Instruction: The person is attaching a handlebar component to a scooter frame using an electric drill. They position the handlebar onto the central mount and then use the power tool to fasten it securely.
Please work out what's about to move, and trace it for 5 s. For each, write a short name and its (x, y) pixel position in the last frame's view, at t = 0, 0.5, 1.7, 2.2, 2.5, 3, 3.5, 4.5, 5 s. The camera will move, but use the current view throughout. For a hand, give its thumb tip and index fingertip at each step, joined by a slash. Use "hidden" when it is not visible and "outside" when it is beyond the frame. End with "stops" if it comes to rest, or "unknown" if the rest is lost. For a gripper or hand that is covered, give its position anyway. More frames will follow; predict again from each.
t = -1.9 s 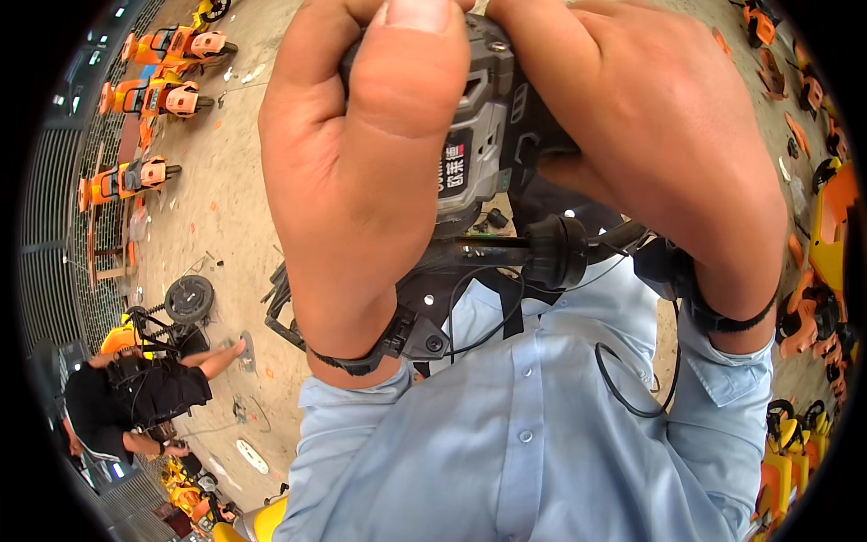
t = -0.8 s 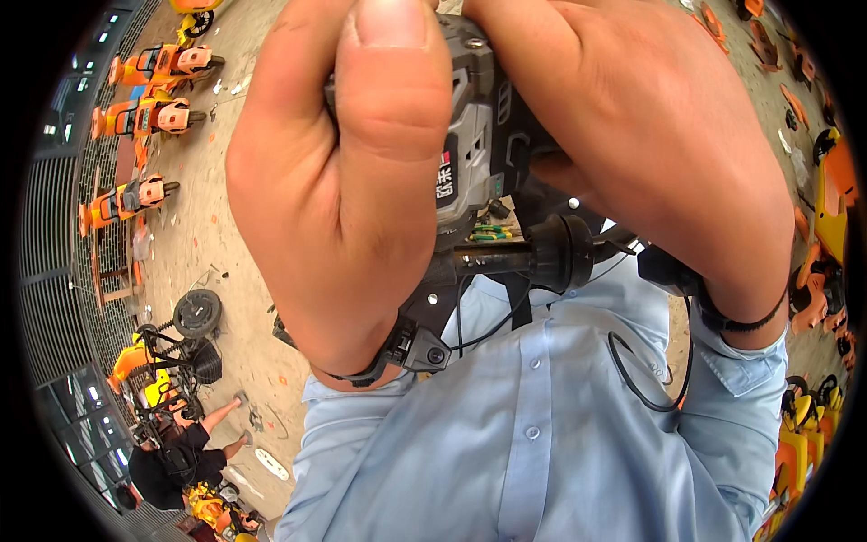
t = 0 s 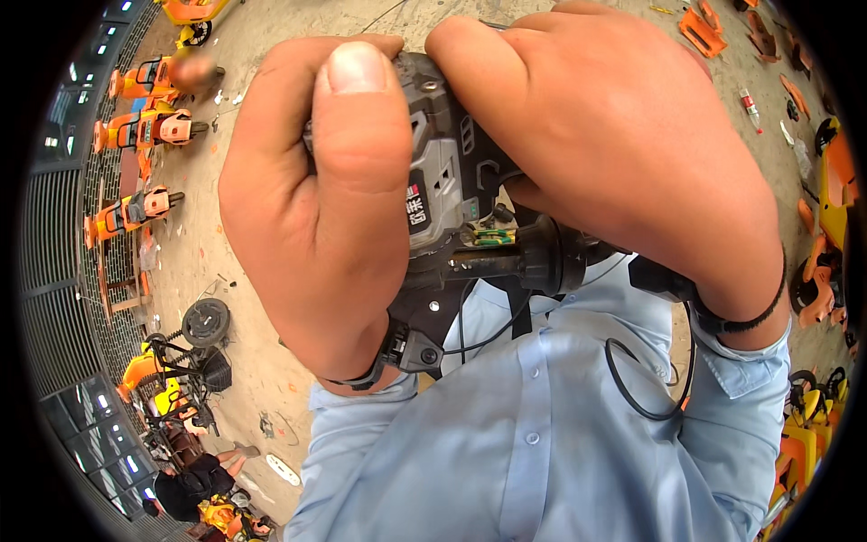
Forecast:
grey and black cordless drill: (436, 156) (439, 135) (475, 197) (489, 199) (490, 173) (359, 207) (338, 218) (330, 235) (370, 240)
left hand: (346, 56)/(399, 61) (357, 6)/(376, 26) (419, 95)/(431, 61) (449, 102)/(449, 64) (610, 158)/(601, 110) (256, 123)/(281, 113) (214, 190)/(244, 158) (210, 228)/(249, 194) (247, 227)/(286, 193)
right hand: (527, 117)/(531, 79) (533, 110)/(537, 69) (526, 134)/(528, 88) (522, 141)/(519, 93) (560, 191)/(551, 111) (431, 140)/(412, 102) (378, 129)/(369, 106) (384, 143)/(371, 115) (400, 145)/(386, 114)

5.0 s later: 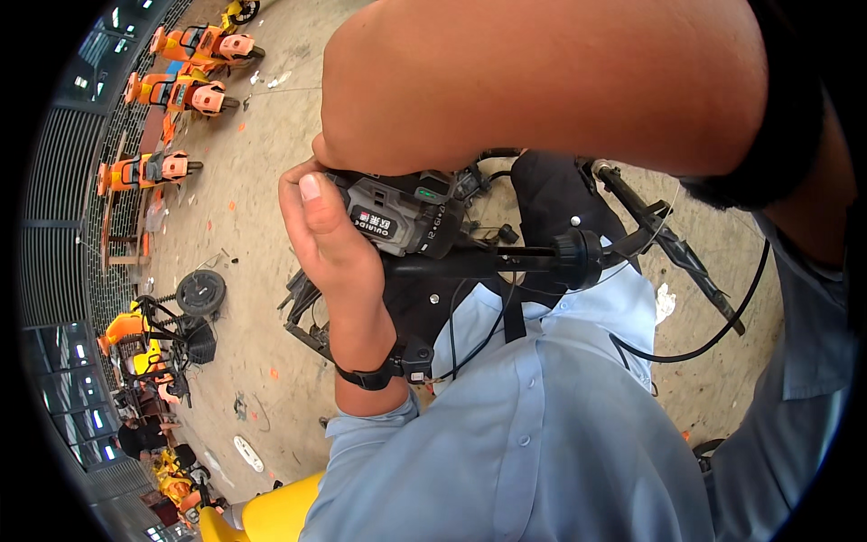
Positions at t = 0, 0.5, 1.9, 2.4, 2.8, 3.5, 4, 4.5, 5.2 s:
left hand: (300, 174)/(333, 159) (307, 182)/(341, 168) (508, 190)/(483, 185) (470, 159)/(459, 171) (457, 130)/(449, 146) (396, 125)/(386, 126) (407, 143)/(397, 142) (402, 127)/(402, 140) (401, 145)/(393, 143)
right hand: (433, 141)/(425, 114) (429, 146)/(420, 118) (687, 63)/(669, 65) (608, 39)/(598, 56) (606, 38)/(598, 58) (630, 28)/(624, 51) (617, 34)/(603, 59) (567, 32)/(558, 53) (539, 35)/(532, 50)

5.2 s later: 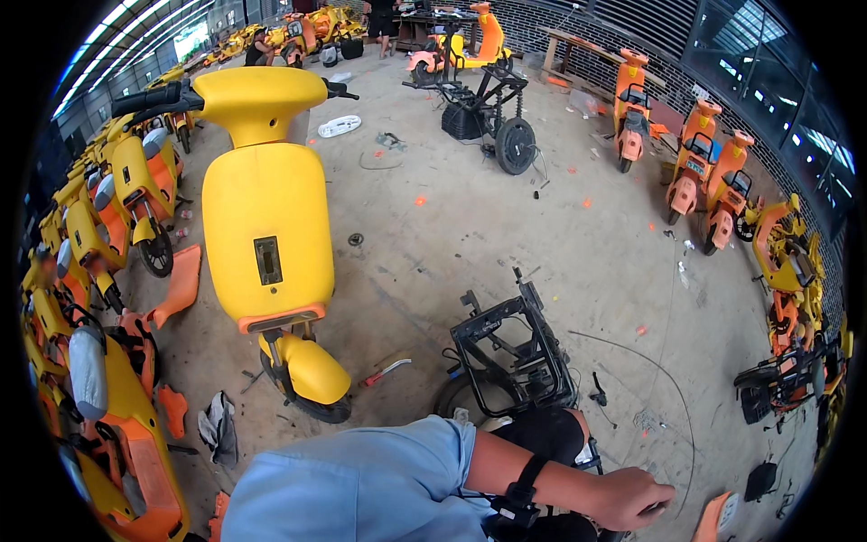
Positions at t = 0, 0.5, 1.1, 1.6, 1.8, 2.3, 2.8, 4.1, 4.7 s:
grey and black cordless drill: hidden hidden hidden outside outside outside (645, 539) (634, 531) (633, 531)
left hand: (654, 512)/(657, 505) (647, 532)/(636, 527) (643, 535)/(631, 529) (634, 514)/(638, 511) (632, 509)/(639, 506) (640, 498)/(645, 496) (645, 494)/(649, 491) (647, 513)/(671, 474) (645, 511)/(664, 473)
right hand: outside outside outside outside outside outside outside outside/(672, 538) outside/(678, 533)

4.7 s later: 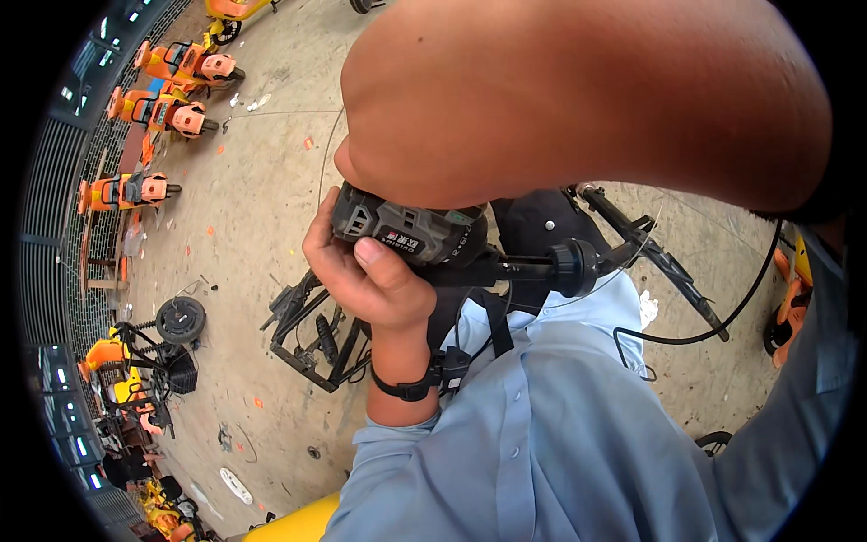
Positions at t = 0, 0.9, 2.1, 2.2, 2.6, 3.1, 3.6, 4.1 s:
grey and black cordless drill: (409, 228) (571, 87) (497, 154) (494, 157) (499, 160) (504, 152) (503, 152) (521, 151)
left hand: (362, 235)/(327, 195) (363, 228)/(339, 191) stops
right hand: (528, 124)/(419, 121) (592, 154)/(586, 60) (606, 181)/(541, 68) (605, 186)/(538, 72) (613, 191)/(554, 88) (605, 192)/(565, 94) (609, 192)/(568, 93) (600, 212)/(589, 106)

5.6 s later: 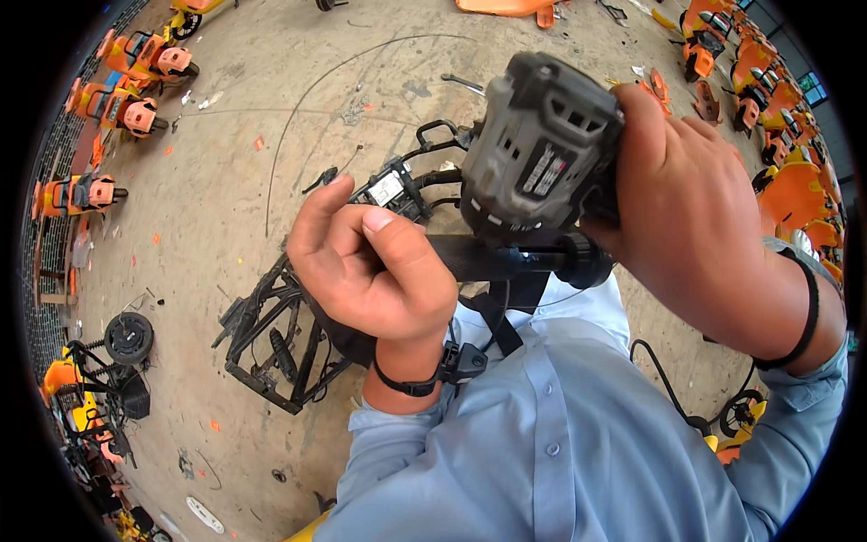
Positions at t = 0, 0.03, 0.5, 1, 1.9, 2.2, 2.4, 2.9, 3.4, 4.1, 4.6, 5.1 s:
grey and black cordless drill: (539, 149) (536, 151) (480, 155) (416, 180) (387, 207) (382, 207) (385, 203) (378, 210) (375, 210) stops
left hand: (375, 213)/(391, 215) (376, 213)/(392, 214) (374, 215)/(382, 203) (353, 239)/(301, 182) (461, 225)/(272, 155) (448, 222)/(269, 164) (440, 216)/(269, 168) (430, 216)/(263, 174) (420, 216)/(260, 185) (403, 219)/(256, 197) (402, 221)/(263, 196) (397, 217)/(259, 206)
right hand: (612, 212)/(615, 99) (611, 212)/(612, 100) (603, 167)/(553, 76) (556, 144)/(473, 64) (455, 167)/(377, 118) (448, 166)/(369, 119) (446, 165)/(366, 119) (430, 164)/(349, 119) (427, 161)/(345, 119) (420, 161)/(335, 122) (422, 161)/(334, 123) (411, 160)/(322, 126)

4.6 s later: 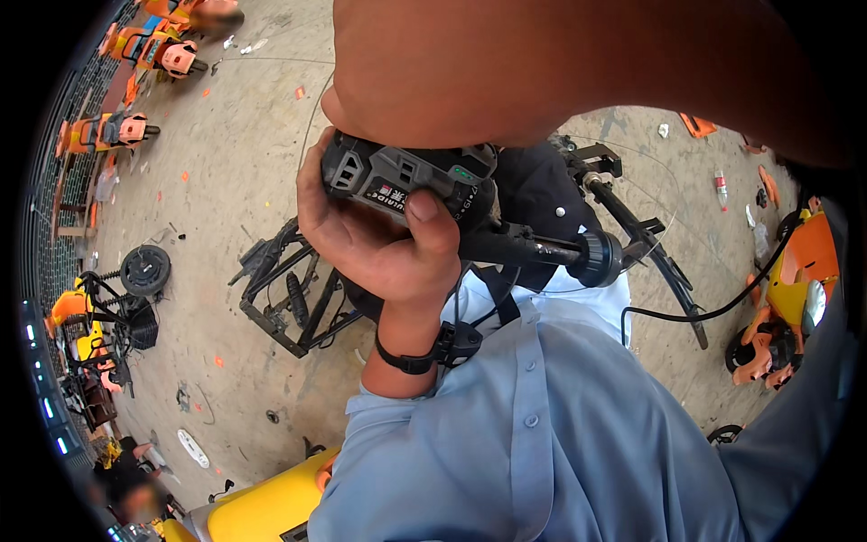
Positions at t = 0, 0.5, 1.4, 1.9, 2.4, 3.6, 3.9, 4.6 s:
grey and black cordless drill: (406, 179) (405, 181) (399, 191) (470, 89) (601, 143) (609, 174) (607, 171) (588, 153)
left hand: (429, 193)/(302, 151) (425, 188)/(297, 159) (426, 190)/(296, 166) (414, 175)/(310, 130) (382, 189)/(349, 140) (382, 210)/(349, 171) (376, 205)/(317, 170) (333, 260)/(253, 194)
right hand: (458, 135)/(378, 87) (448, 132)/(366, 89) (435, 132)/(346, 90) (585, 119)/outside (633, 199)/(642, 99) (629, 229)/(665, 133) (635, 230)/(672, 128) (628, 219)/(653, 110)

